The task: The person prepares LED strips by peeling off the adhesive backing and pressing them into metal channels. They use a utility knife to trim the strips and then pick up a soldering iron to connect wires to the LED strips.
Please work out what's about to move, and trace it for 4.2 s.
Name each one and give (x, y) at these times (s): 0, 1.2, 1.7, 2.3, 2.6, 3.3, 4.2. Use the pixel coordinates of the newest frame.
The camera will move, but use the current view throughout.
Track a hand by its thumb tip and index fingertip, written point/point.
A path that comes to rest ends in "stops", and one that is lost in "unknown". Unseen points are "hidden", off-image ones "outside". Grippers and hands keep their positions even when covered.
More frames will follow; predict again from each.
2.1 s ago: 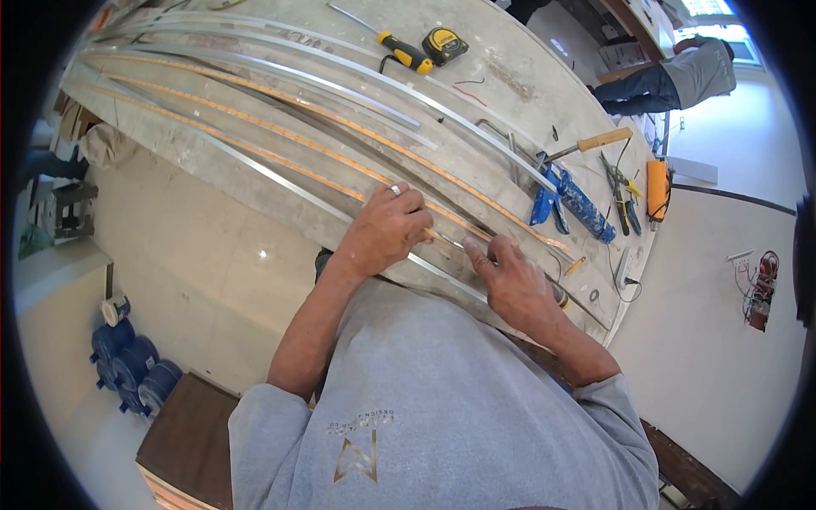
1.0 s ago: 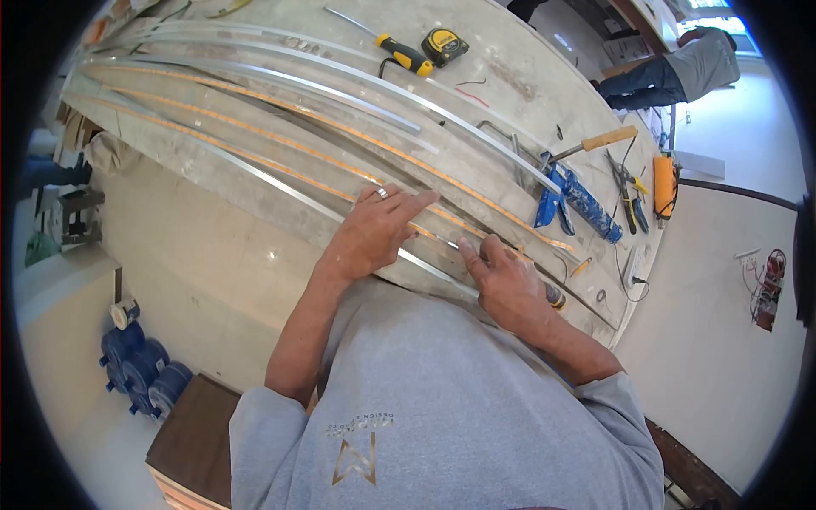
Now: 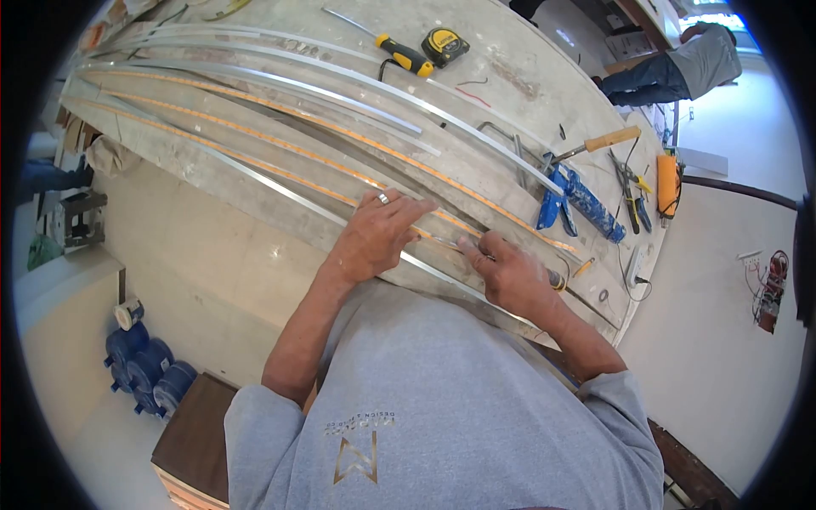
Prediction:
black and yellow screwdriver with patterned handle: (500, 260) (495, 268) (494, 260) (521, 248) (491, 187) (484, 181) (484, 181)
left hand: (412, 230)/(434, 200) (408, 233)/(411, 227) (410, 234)/(410, 228) (411, 233)/(413, 226) (411, 232)/(414, 224) (411, 230)/(413, 225) (419, 236)/(428, 226)
right hand: (489, 271)/(462, 237) (476, 275)/(459, 242) (475, 268)/(454, 231) (499, 251)/(481, 219) (459, 185)/(443, 154) (478, 252)/(480, 245) (490, 261)/(493, 252)

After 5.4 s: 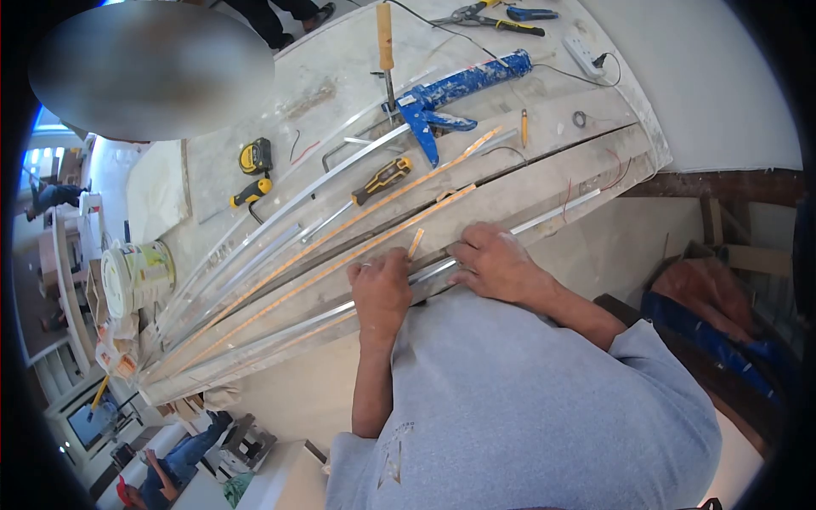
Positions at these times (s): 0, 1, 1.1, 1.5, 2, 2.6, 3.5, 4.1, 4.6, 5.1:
orange LED strip: (287, 337) (298, 334) (299, 334) (304, 333) (263, 354) (261, 353) (266, 351) (265, 353) (282, 337) (304, 332)
aluminium channel: (319, 319) (320, 319) (320, 320) (321, 320) (280, 352) (283, 347) (293, 339) (291, 344) (327, 320) (333, 316)

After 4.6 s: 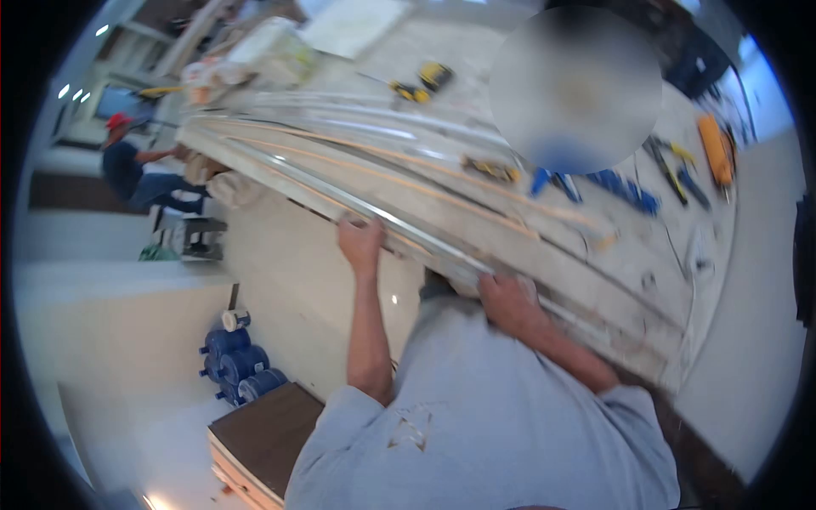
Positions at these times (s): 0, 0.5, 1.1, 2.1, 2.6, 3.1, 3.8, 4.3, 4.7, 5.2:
orange LED strip: (319, 194) (332, 202) (269, 188) (278, 182) (301, 180) stops
orange LED strip: (383, 175) (383, 175) (383, 175) (383, 175) (383, 175) (383, 175) (383, 175) (383, 175) (348, 162) (336, 164)
aluminium channel: (363, 208) (370, 209) (309, 182) (321, 183) (325, 181) (324, 180) (344, 186) (320, 180) (319, 171) (320, 170)
left hand: (378, 214)/(359, 214) (424, 270)/(435, 254) (427, 258)/(431, 248) (402, 238)/(407, 233) (400, 232)/(402, 225) (395, 233)/(400, 221) (419, 256)/(428, 249) (409, 238)/(421, 225) (365, 189)/(370, 176) (348, 178)/(358, 174)
right hand: (490, 290)/(490, 284) (497, 294)/(501, 282) (512, 291)/(513, 278) (514, 291)/(517, 282) (513, 288)/(511, 274) (521, 287)/(523, 282) (490, 290)/(496, 283) (470, 267)/(474, 247) (489, 241)/(491, 228) (504, 249)/(507, 241)

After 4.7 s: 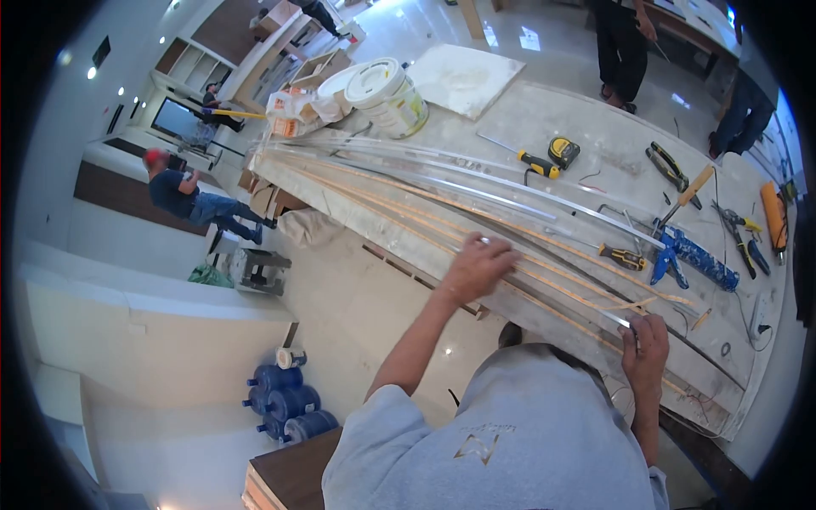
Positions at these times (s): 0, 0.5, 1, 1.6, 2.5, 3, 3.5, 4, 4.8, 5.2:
orange LED strip: (446, 222) (431, 221) (439, 213) (437, 220) (444, 225) (498, 243) (464, 231) (459, 232) (461, 231) (448, 223)
aluminium channel: (465, 245) (458, 241) (465, 232) (464, 237) (466, 229) (506, 243) (471, 255) (468, 255) (468, 258) (454, 247)
left hand: (511, 269)/(518, 256) (484, 252)/(495, 249) (491, 250)/(501, 246) (496, 257)/(505, 251) (492, 258)/(512, 247) (558, 292)/(573, 273) (549, 292)/(554, 284) (553, 290)/(558, 281) (542, 279)/(554, 269) (520, 264)/(524, 250)
right hand: (626, 328)/(632, 318) (629, 331)/(634, 325) (635, 330)/(640, 324) (636, 332)/(641, 325) (635, 333)/(641, 319) (646, 338)/(650, 327) (644, 340)/(648, 330) (647, 341)/(651, 331) (647, 337)/(651, 326) (668, 315)/(672, 304)

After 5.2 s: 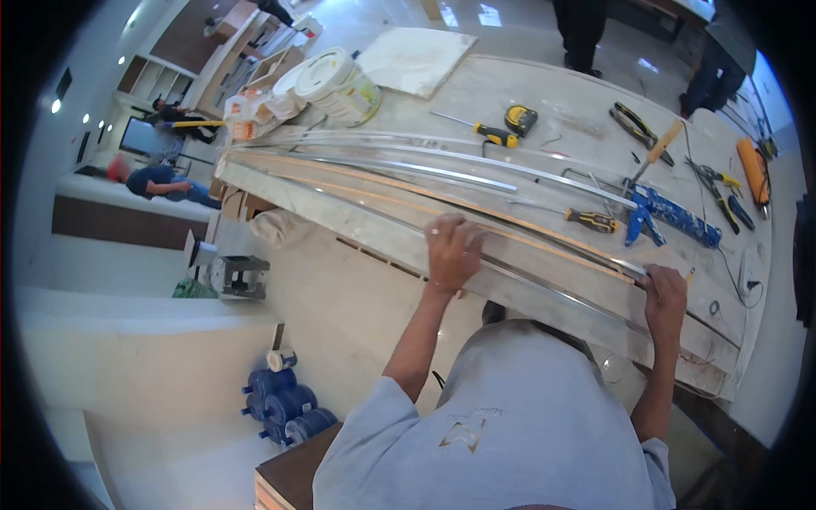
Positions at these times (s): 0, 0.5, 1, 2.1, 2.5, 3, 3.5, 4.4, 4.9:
orange LED strip: (402, 204) (403, 207) (407, 219) (560, 266) (565, 259) (572, 262) (599, 271) (586, 249) (574, 253)
aluminium channel: (414, 228) (418, 232) (428, 237) (521, 276) (521, 276) (521, 276) (521, 276) (532, 260) (561, 275)
left hand: (483, 238)/(484, 223) (458, 239)/(475, 230) (470, 279)/(485, 267) (615, 290)/(613, 289) (628, 296)/(627, 293) (628, 297)/(628, 292) (632, 299)/(635, 295) (618, 282)/(619, 279) (633, 292)/(636, 279)
right hand: (647, 277)/(650, 265) (643, 285)/(645, 273) (631, 295)/(634, 281) (652, 310)/(657, 301) (641, 300)/(646, 301) (660, 339)/(664, 343) (718, 342)/(718, 343) (712, 236)/(715, 233) (648, 158)/(658, 156)

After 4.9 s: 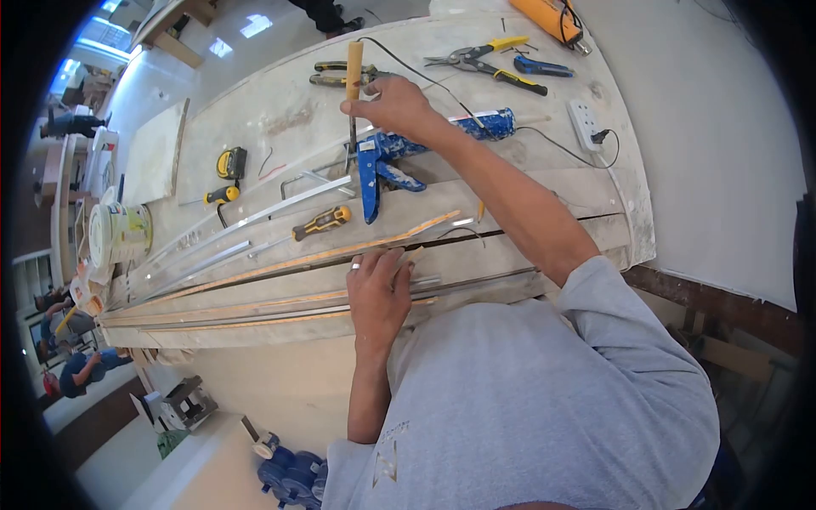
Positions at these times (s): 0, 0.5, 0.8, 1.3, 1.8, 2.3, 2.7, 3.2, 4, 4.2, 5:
orange LED strip: (281, 302) (280, 305) (271, 304) (263, 298) (265, 300) (247, 299) (249, 303) (266, 300) stops
short thin black wire: (367, 84) (487, 150) (470, 248) (425, 264) hidden hidden hidden hidden (472, 377) (424, 304) (270, 154)
left hand: (405, 265)/(400, 251) (399, 274)/(398, 271) (400, 279)/(399, 277) (405, 275)/(406, 268) (412, 269)/(418, 261) (386, 281)/(388, 268) (329, 314)/(324, 304) (387, 320)/(384, 308) (438, 385)/(454, 380) (374, 301)/(377, 297) (249, 162)/(249, 161)
right hand: (344, 112)/(376, 89) (470, 158)/(474, 141) (468, 246)/(462, 228) (429, 260)/(432, 258) (524, 260)/(523, 259) (591, 248)/(596, 245) (535, 227)/(542, 219) (479, 255)/(486, 248) (499, 375)/(499, 365) (460, 306)/(459, 297) (276, 147)/(280, 141)

